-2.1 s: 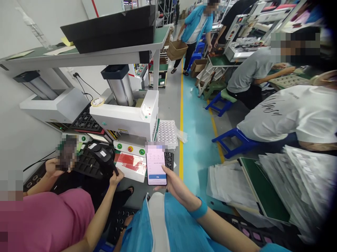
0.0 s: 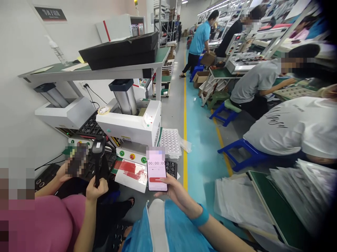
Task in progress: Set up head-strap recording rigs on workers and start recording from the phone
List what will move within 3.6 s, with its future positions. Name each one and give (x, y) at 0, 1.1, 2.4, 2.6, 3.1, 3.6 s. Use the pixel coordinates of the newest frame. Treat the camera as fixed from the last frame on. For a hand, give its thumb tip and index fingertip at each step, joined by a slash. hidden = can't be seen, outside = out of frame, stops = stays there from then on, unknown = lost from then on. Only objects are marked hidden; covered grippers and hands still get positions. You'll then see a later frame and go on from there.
smartphone with recording app: (157, 170) (159, 161) (158, 161) (158, 161) (156, 161) (155, 162)
left hand: (99, 175)/(97, 186) (104, 175)/(101, 186) (82, 169)/(87, 177) (85, 170)/(89, 177) (90, 174)/(91, 179) (86, 172)/(89, 179)
right hand: (161, 178)/(153, 172) (168, 159)/(156, 158) (162, 172)/(155, 162) (161, 172)/(155, 162) (160, 172)/(153, 163) (158, 171)/(154, 160)

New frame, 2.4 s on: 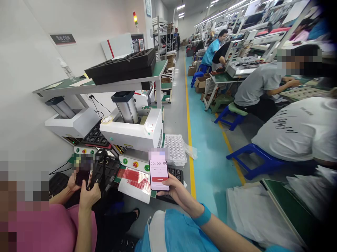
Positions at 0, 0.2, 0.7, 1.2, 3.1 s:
smartphone with recording app: (158, 170) (158, 170) (157, 171) (156, 171) (185, 205)
left hand: (85, 178)/(90, 187) (88, 179)/(92, 187) (93, 183)/(94, 189) (89, 182)/(92, 189) (114, 181)/(112, 187)
right hand: (162, 182)/(155, 171) (162, 182)/(155, 172) (160, 182)/(154, 172) (158, 181)/(155, 169) (197, 203)/(183, 195)

